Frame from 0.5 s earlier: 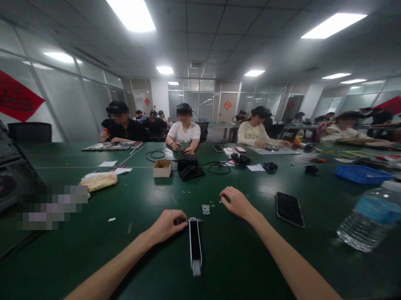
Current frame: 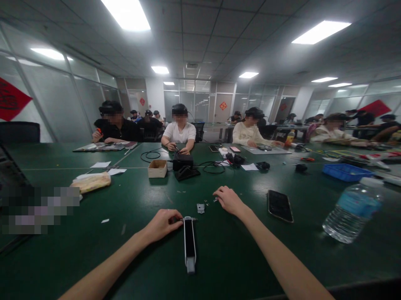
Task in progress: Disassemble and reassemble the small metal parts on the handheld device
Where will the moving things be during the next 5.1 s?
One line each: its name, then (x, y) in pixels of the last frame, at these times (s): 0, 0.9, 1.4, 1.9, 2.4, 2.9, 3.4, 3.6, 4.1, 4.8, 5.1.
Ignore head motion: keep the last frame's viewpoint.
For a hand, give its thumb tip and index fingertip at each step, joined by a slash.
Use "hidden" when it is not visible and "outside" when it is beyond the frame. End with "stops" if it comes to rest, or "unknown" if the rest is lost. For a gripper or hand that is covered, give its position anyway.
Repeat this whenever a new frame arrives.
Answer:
left hand: (182, 223)/(183, 221) (183, 223)/(183, 221) (183, 223)/(183, 222) (182, 224)/(184, 222) (183, 224)/(183, 221) (184, 222)/(185, 220) (177, 219)/(181, 218) (171, 221)/(175, 218) (175, 224)/(179, 222) (178, 224)/(181, 221) (180, 224)/(182, 222)
right hand: (218, 198)/(214, 196) (216, 201)/(215, 202) (209, 206)/(209, 207) (213, 213)/(214, 217) (204, 214)/(203, 214) (188, 221)/(186, 222) (191, 216)/(190, 217) (198, 215)/(197, 216) (197, 222)/(197, 223) stops

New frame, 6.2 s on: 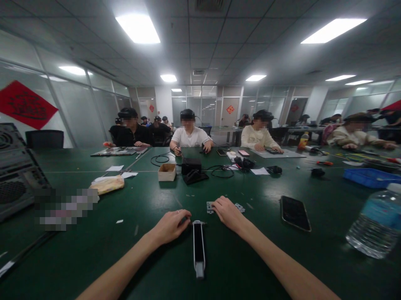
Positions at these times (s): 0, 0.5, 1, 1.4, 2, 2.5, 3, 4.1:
square metal hinge bracket: (210, 208) (190, 216) (183, 219) (183, 223) (183, 225) stops
left hand: (189, 221)/(191, 218) (191, 218)/(185, 225) (186, 217)/(184, 220) (187, 221)/(185, 222) (187, 225)/(187, 223) (188, 229)/(189, 225) stops
right hand: (214, 208)/(211, 207) (198, 224)/(192, 219) (209, 222)/(207, 222) (207, 226)/(207, 226) (206, 226)/(206, 226) (206, 226)/(206, 226) (207, 226)/(207, 225) (205, 220)/(209, 225)

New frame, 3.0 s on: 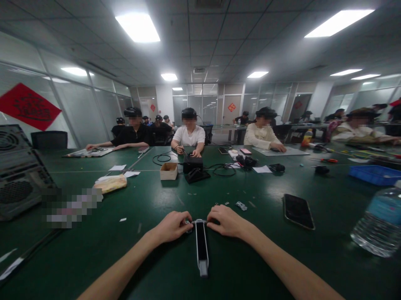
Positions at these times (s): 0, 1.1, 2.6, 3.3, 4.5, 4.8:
square metal hinge bracket: (241, 206) (241, 206) (241, 206) (241, 206) (211, 226) (212, 228)
right hand: (209, 224)/(209, 222) (207, 218)/(211, 223) (218, 210)/(217, 212) (218, 208)/(219, 209) (211, 220)/(209, 223) (211, 222)/(208, 224)

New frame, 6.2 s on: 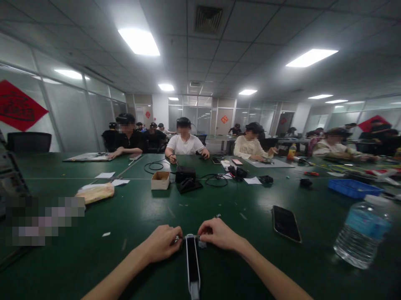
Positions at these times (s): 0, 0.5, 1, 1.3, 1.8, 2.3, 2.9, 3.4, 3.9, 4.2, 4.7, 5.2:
right hand: (201, 238)/(199, 237) (201, 236)/(199, 236) (200, 237)/(198, 237) (201, 236)/(199, 238) (202, 233)/(199, 237) (202, 237)/(199, 237) (200, 237)/(198, 237) (201, 237)/(200, 236) (219, 215)/(214, 215) (219, 218)/(215, 218) (219, 222)/(218, 223) (220, 224)/(220, 228)

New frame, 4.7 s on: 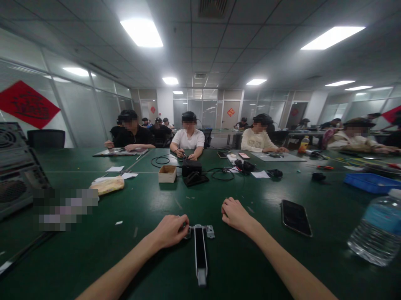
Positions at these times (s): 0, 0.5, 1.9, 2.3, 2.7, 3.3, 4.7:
right hand: (225, 214)/(224, 215) (226, 216)/(226, 220) (199, 227)/(196, 228) (199, 227)/(195, 226) (199, 225)/(198, 228) (197, 227)/(198, 229) (209, 229)/(209, 231)

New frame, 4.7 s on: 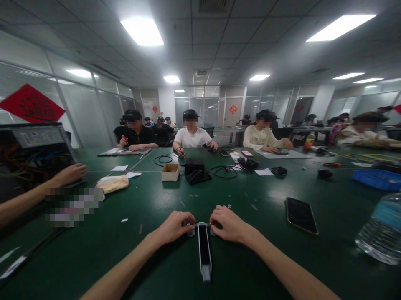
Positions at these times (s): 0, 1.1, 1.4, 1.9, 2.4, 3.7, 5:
tiny metal nut: (229, 206) (227, 208) (218, 215) (213, 221) hidden hidden hidden
right hand: (213, 226)/(213, 228) (228, 211)/(228, 210) (221, 218)/(218, 216) (215, 223)/(214, 223) (212, 226)/(211, 227) (213, 227)/(213, 224) (215, 222)/(213, 226)

